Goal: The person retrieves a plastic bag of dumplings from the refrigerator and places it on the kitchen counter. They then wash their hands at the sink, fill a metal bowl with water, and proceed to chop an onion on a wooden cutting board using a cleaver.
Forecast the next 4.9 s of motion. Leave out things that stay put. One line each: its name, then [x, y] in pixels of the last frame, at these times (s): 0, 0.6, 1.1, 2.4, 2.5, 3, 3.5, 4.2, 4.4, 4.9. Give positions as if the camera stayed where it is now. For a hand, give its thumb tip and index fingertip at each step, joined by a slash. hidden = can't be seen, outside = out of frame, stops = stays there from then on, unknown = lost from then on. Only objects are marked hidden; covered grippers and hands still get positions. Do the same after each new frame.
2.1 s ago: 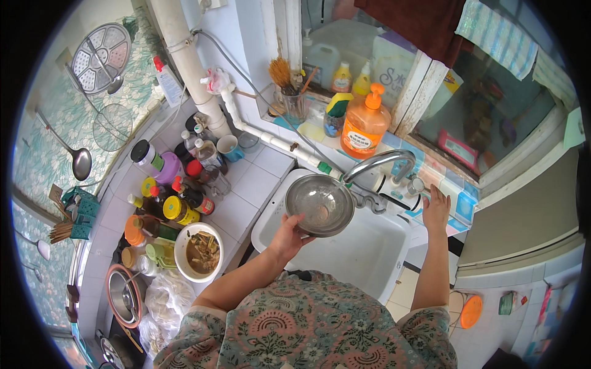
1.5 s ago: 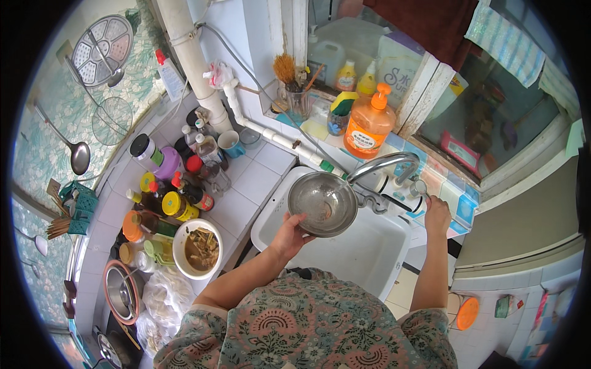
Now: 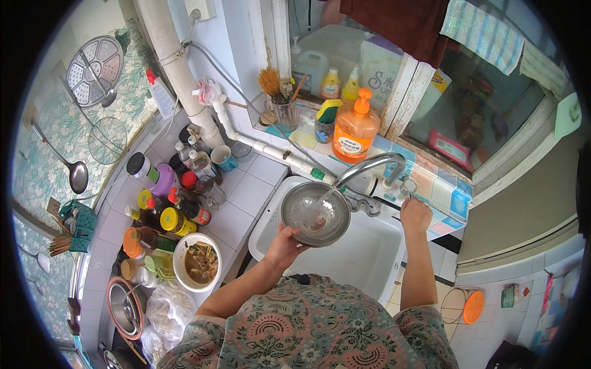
small stainless steel bowl: [315, 214] [319, 217] [313, 224] [280, 236] [280, 237] [299, 240] [316, 252] [301, 248] [278, 253] [227, 265]
white bowl of stew: [198, 262] [198, 262] [198, 262] [199, 262] [201, 263] [238, 232] [252, 198] [247, 193] stops
left hand: [299, 228]/[298, 216] [301, 233]/[298, 219] [295, 243]/[289, 229] [212, 284]/[209, 279] [213, 285]/[210, 280] [238, 257]/[237, 251] [250, 222]/[248, 217] [257, 249]/[264, 246] [259, 272]/[257, 263] [219, 287]/[213, 279]
right hand: [407, 200]/[411, 207] [406, 198]/[408, 206] [362, 233]/[371, 221] [302, 253]/[301, 239] [302, 255]/[302, 241] [317, 262]/[320, 249] [328, 278]/[334, 264] [322, 264]/[322, 251] [303, 262]/[302, 248] [246, 268]/[244, 255]

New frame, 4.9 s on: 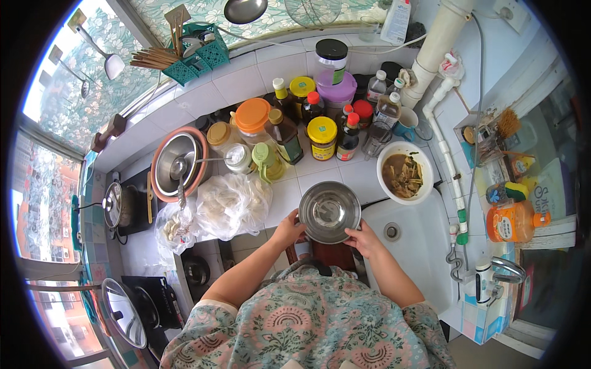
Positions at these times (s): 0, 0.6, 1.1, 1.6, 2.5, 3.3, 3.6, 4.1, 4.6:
small stainless steel bowl: [330, 212] [315, 190] [312, 186] [300, 187] stops
steel ladle with patterned handle: [181, 180] [181, 180] [181, 180] [181, 180] [181, 180] [163, 188] [157, 190] [136, 175] [129, 132]
left hand: [305, 225]/[303, 211] [293, 202]/[288, 191] [297, 209]/[293, 197] [290, 197]/[292, 205] [181, 204]/[196, 198] [166, 221]/[167, 207] [166, 228]/[164, 212] [138, 202]/[128, 186] [160, 152]/[158, 149]
right hand: [346, 231]/[350, 216] [332, 205]/[337, 196] [336, 199]/[336, 192] [337, 192]/[335, 191] [305, 197]/[301, 195] [207, 210]/[205, 204] [179, 216]/[163, 197] [139, 182]/[130, 172] [118, 159]/[126, 137]

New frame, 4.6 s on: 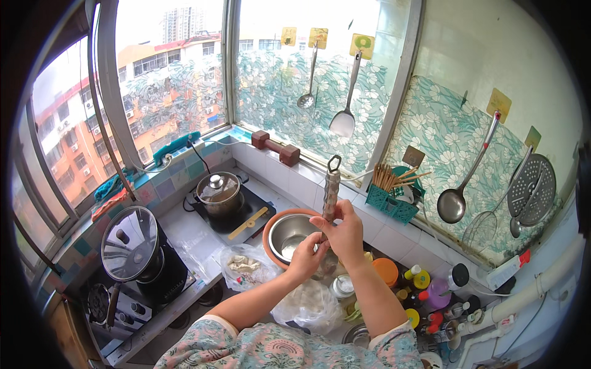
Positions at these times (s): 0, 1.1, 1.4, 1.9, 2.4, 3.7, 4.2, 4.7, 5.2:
small stainless steel bowl: [356, 336] [356, 336] [356, 336] [356, 336] [356, 336] [356, 336] [356, 336] [368, 342] [370, 339]
steel ladle with patterned handle: [330, 208] [277, 84] [283, 87] [281, 92] stops
left hand: [328, 244]/[327, 238] [276, 93]/[274, 81] [283, 99]/[281, 87] [278, 125]/[279, 117] [299, 252]/[301, 257] [339, 282]/[342, 282] [318, 276]/[327, 273] [312, 310]/[313, 314] [346, 342]/[348, 326]
right hand: [311, 219]/[331, 214] [273, 145]/[274, 125] [277, 149]/[275, 132] [286, 212]/[289, 193] [334, 314]/[343, 304] [345, 346]/[353, 341] [366, 366]/[379, 365] [362, 364]/[368, 356] [372, 368]/[379, 357]

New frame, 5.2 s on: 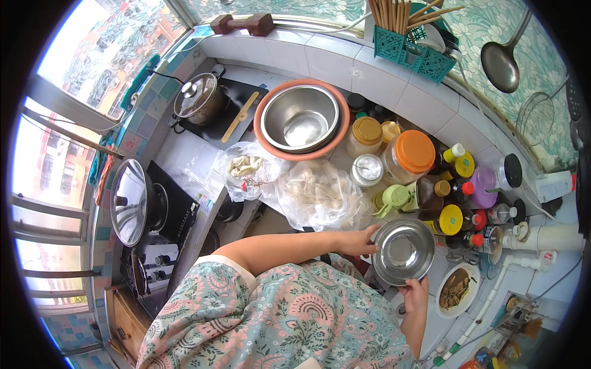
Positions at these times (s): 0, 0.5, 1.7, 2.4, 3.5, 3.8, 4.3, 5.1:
small stainless steel bowl: [403, 251] [318, 255] [181, 198] [191, 168] stops
left hand: [376, 250]/[377, 225] [309, 257]/[316, 216] [183, 219]/[181, 202] [188, 186]/[186, 184] [188, 183]/[191, 181] [183, 191]/[188, 187] [194, 215]/[197, 211] [238, 221]/[242, 217]
right hand: [407, 282]/[415, 264] [364, 277]/[371, 253] [220, 205]/[221, 187] [219, 172]/[223, 160] [218, 171]/[223, 160] [227, 162]/[230, 155] [266, 206]/[260, 186] [339, 224]/[332, 208]

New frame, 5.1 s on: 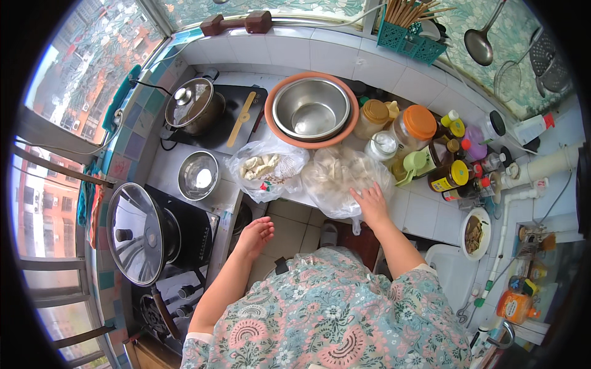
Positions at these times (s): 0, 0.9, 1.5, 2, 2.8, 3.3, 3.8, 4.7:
large clear bag of dumplings: [345, 180] [352, 190] [359, 187] stops
small printed bag of dumplings: [265, 170] [265, 174] [269, 169] [272, 170] [277, 171] [273, 173] [276, 172] [277, 175]
left hand: [266, 225]/[268, 219] [255, 185]/[248, 191] [258, 187]/[263, 178] [257, 178]/[249, 169] [282, 171]/[279, 169] [260, 179]/[258, 163] [266, 175]/[265, 161] [268, 169]/[262, 163]
right hand: [365, 203]/[356, 189] [369, 210]/[363, 191] [299, 175]/[300, 171] [302, 178]/[303, 170] [302, 176]/[306, 168] [303, 175]/[307, 169] [301, 173]/[305, 169] [308, 174]/[311, 170]

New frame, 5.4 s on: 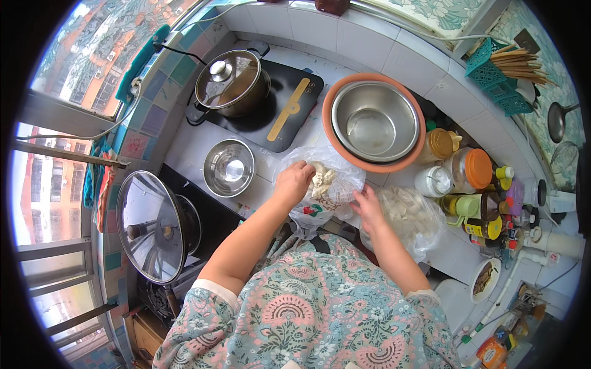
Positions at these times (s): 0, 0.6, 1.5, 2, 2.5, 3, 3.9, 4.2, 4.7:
long white spoon: [439, 181] [439, 181] [451, 193] [449, 194] [448, 182] [370, 128] [276, 72] [257, 78] [317, 66]
small glass pot lid with steel knob: [227, 78] [227, 78] [227, 78] [227, 78] [227, 78] [227, 78] [202, 65] [199, 71] [223, 78]
left hand: [312, 180]/[313, 173] [327, 183]/[332, 175] [334, 193]/[339, 188] [333, 196]/[338, 190] [330, 185]/[329, 180] [224, 90]/[216, 79] [185, 59]/[183, 65] [183, 64]/[179, 70] [215, 68]/[208, 64]
right hand: [354, 190]/[358, 182] [415, 180]/[427, 167] [465, 201]/[463, 196] [462, 200]/[458, 196] [470, 196]/[463, 191] [396, 131]/[389, 129] [283, 63]/[278, 65] [246, 74]/[245, 68] [329, 67]/[323, 65]

